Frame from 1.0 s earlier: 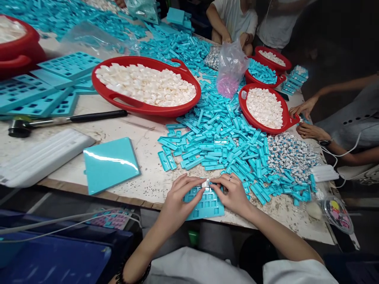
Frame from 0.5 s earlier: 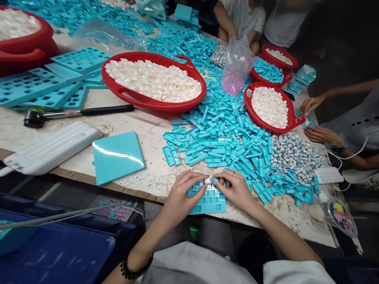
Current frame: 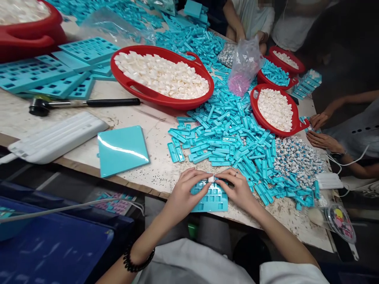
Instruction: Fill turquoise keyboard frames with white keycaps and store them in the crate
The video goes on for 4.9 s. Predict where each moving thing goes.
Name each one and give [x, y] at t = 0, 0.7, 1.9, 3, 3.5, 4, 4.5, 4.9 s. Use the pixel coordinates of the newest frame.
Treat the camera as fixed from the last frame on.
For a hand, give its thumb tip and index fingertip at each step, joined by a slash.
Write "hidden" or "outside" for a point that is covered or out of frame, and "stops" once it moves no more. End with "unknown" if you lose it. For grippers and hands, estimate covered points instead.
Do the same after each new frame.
left hand: [209, 182]/[213, 176] [209, 183]/[213, 177] [209, 182]/[213, 176] [210, 182]/[213, 175] [212, 180]/[215, 175] [215, 178]/[218, 175] stops
right hand: [217, 181]/[213, 178] [218, 179]/[215, 177] [220, 180]/[212, 174] [218, 180]/[214, 179] [220, 180]/[215, 175] [228, 175]/[219, 174] [220, 179]/[218, 178] [219, 180]/[218, 177]

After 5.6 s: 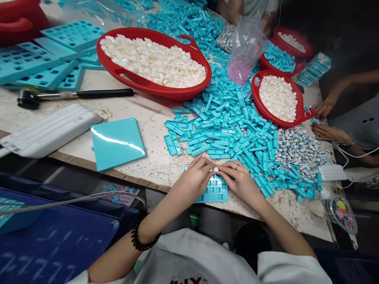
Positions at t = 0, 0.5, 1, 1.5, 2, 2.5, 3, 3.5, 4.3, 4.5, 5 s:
turquoise keyboard frame: [208, 186] [207, 186] [208, 187] [209, 183] [199, 181] [193, 185] [191, 186] [190, 185] [191, 186] [192, 186] [197, 189]
white keycap: [216, 170] [215, 170] [215, 170] [211, 169] [206, 168] [202, 167] [202, 167] [202, 167] [202, 167] [202, 167] hidden
small turquoise plastic piece: hidden hidden hidden hidden hidden hidden [200, 151] [194, 149] [196, 163] [198, 167] [209, 169]
left hand: [215, 171]/[220, 170] [214, 171]/[218, 170] [214, 170]/[217, 170] [214, 174]/[221, 166] [207, 170]/[213, 164] [198, 171]/[205, 156] [195, 160]/[200, 151] [197, 146]/[199, 147] [193, 168]/[190, 167] [196, 169]/[193, 170] [209, 170]/[205, 170]
right hand: [218, 172]/[212, 169] [218, 173]/[212, 170] [220, 172]/[216, 167] [285, 144]/[283, 140] [250, 155]/[246, 150] [208, 170]/[207, 166] [209, 171]/[208, 168] [209, 170]/[206, 166] [209, 170]/[207, 168] [210, 169]/[207, 168] [214, 175]/[210, 165]

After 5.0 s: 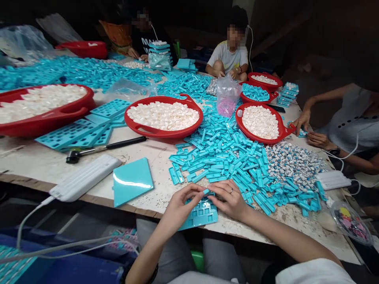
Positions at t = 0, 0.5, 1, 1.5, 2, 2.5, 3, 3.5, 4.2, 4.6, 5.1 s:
small turquoise plastic piece: [206, 192] [213, 182] [214, 184] [209, 189] [210, 191] [210, 191] [210, 191] [208, 188] hidden hidden hidden
small blue and white key switch: hidden hidden hidden hidden hidden hidden hidden hidden [274, 157] [215, 189] [215, 188]
left hand: [205, 192]/[204, 193] [209, 194]/[211, 189] [211, 192]/[214, 191] [207, 194]/[210, 189] [209, 193]/[211, 189] [208, 193]/[211, 189] [209, 192]/[212, 190] [209, 192]/[210, 188] [198, 195]/[202, 187] [196, 193]/[199, 190] [196, 194]/[199, 190]
right hand: [212, 197]/[207, 188] [217, 187]/[214, 180] [219, 185]/[216, 180] [211, 194]/[208, 187] [211, 194]/[207, 189] [213, 194]/[207, 188] [212, 193]/[207, 191] [246, 164]/[244, 164] [265, 152]/[266, 153] [215, 193]/[213, 190] [217, 192]/[212, 189]

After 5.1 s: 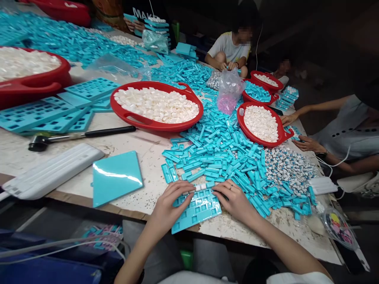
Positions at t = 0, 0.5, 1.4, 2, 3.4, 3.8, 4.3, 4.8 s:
left hand: [192, 194]/[196, 191] [193, 195]/[196, 192] [178, 117]/[180, 115] [181, 117]/[176, 115] [213, 190]/[214, 186] [212, 194]/[216, 189] [211, 199]/[219, 190] [211, 199]/[218, 191]

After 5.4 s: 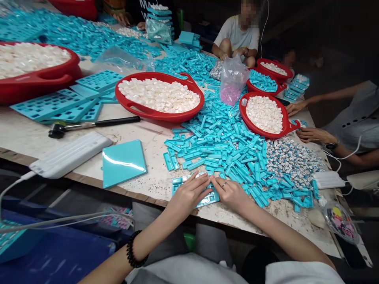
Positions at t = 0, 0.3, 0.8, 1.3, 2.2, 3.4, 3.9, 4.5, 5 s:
turquoise keyboard frame: [197, 192] [197, 191] [198, 191] [197, 192] [196, 191] [197, 195] [196, 200] stops
white keycap: hidden hidden hidden hidden [210, 177] [213, 181] [215, 179] [206, 174] [201, 177]
left hand: [210, 191]/[216, 181] [211, 190]/[216, 181] [211, 190]/[216, 181] [212, 191]/[215, 179] [209, 189]/[216, 180] [202, 181]/[213, 173] [204, 178]/[210, 167] [201, 175]/[205, 173] [197, 172]/[205, 174]
right hand: [219, 185]/[210, 177] [219, 186]/[210, 176] [218, 185]/[209, 176] [215, 182]/[209, 178] [214, 182]/[209, 181] [214, 183]/[211, 182] [218, 182]/[214, 177] [209, 177]/[206, 174] [204, 180]/[200, 176]

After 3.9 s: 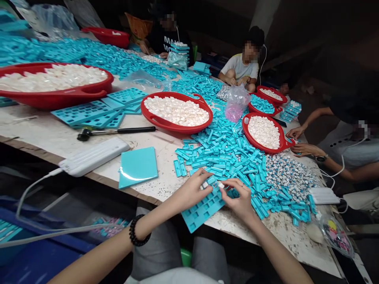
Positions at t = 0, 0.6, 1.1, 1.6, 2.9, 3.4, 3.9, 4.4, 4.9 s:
white keycap: [221, 185] [214, 181] [208, 182] [210, 185] hidden hidden [209, 189] stops
left hand: [210, 185]/[216, 176] [208, 182]/[210, 181] [205, 179]/[211, 181] [211, 182]/[212, 186] [212, 184]/[209, 190] [213, 187]/[208, 194] [212, 189]/[211, 189] [206, 182]/[211, 189] [212, 190]/[212, 190]
right hand: [223, 189]/[220, 184] [216, 183]/[213, 180] [211, 186]/[208, 181] [212, 188]/[206, 184] unknown

